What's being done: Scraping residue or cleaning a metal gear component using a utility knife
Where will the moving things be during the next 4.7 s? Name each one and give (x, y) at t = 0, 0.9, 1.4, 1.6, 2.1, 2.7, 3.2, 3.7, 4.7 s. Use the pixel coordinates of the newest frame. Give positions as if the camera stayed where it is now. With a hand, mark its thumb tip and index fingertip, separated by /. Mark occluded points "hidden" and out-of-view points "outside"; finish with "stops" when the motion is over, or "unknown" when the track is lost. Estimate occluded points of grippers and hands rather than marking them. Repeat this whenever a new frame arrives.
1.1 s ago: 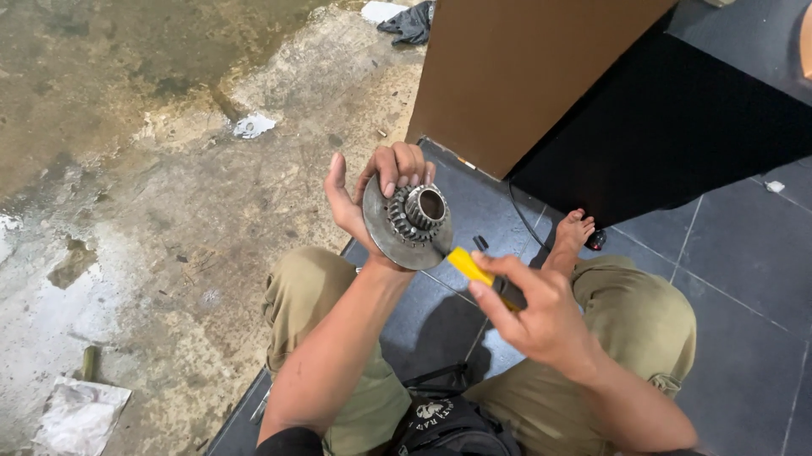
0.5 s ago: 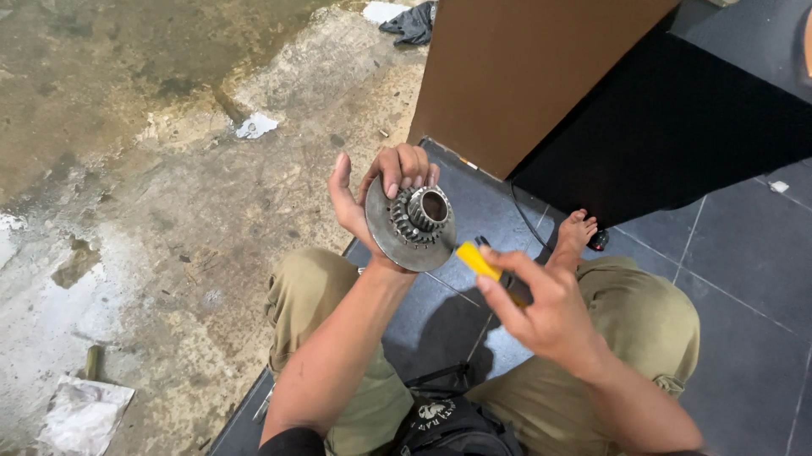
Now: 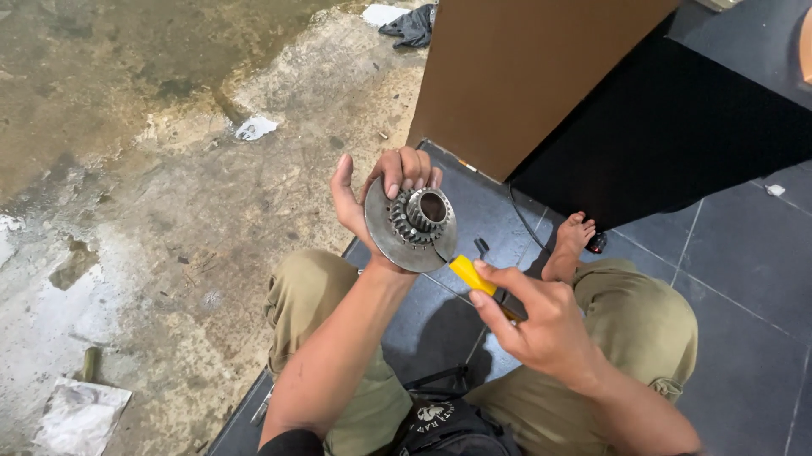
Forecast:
metal gear with round disc: (414, 220) (413, 218) (411, 217) (413, 217) (409, 217) (408, 219) (408, 225) (410, 230) (425, 247)
yellow utility knife: (480, 281) (483, 275) (476, 280) (481, 268) (485, 265) (480, 276) (480, 275) (482, 281) (486, 282)
left hand: (344, 160)/(385, 198) (348, 156)/(386, 195) (343, 156)/(382, 194) (347, 156)/(384, 195) (337, 156)/(383, 194) (332, 167)/(387, 200) (332, 195)/(387, 213) (346, 235)/(395, 229) (393, 294)/(420, 265)
right hand: (482, 298)/(486, 272) (482, 286)/(482, 265) (478, 297)/(483, 272) (481, 279)/(481, 258) (484, 281)/(486, 255) (470, 291)/(473, 274) (475, 280)/(477, 268) (478, 290)/(479, 279) (485, 297)/(482, 275)

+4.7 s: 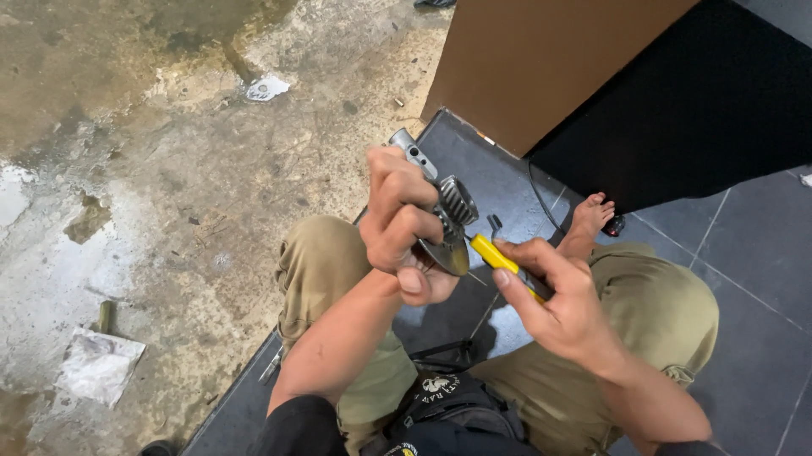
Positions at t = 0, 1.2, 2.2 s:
metal gear with round disc: (445, 222) (439, 221) (425, 202)
left hand: (411, 272)/(438, 242) (389, 246)/(427, 231) (345, 136)/(402, 180)

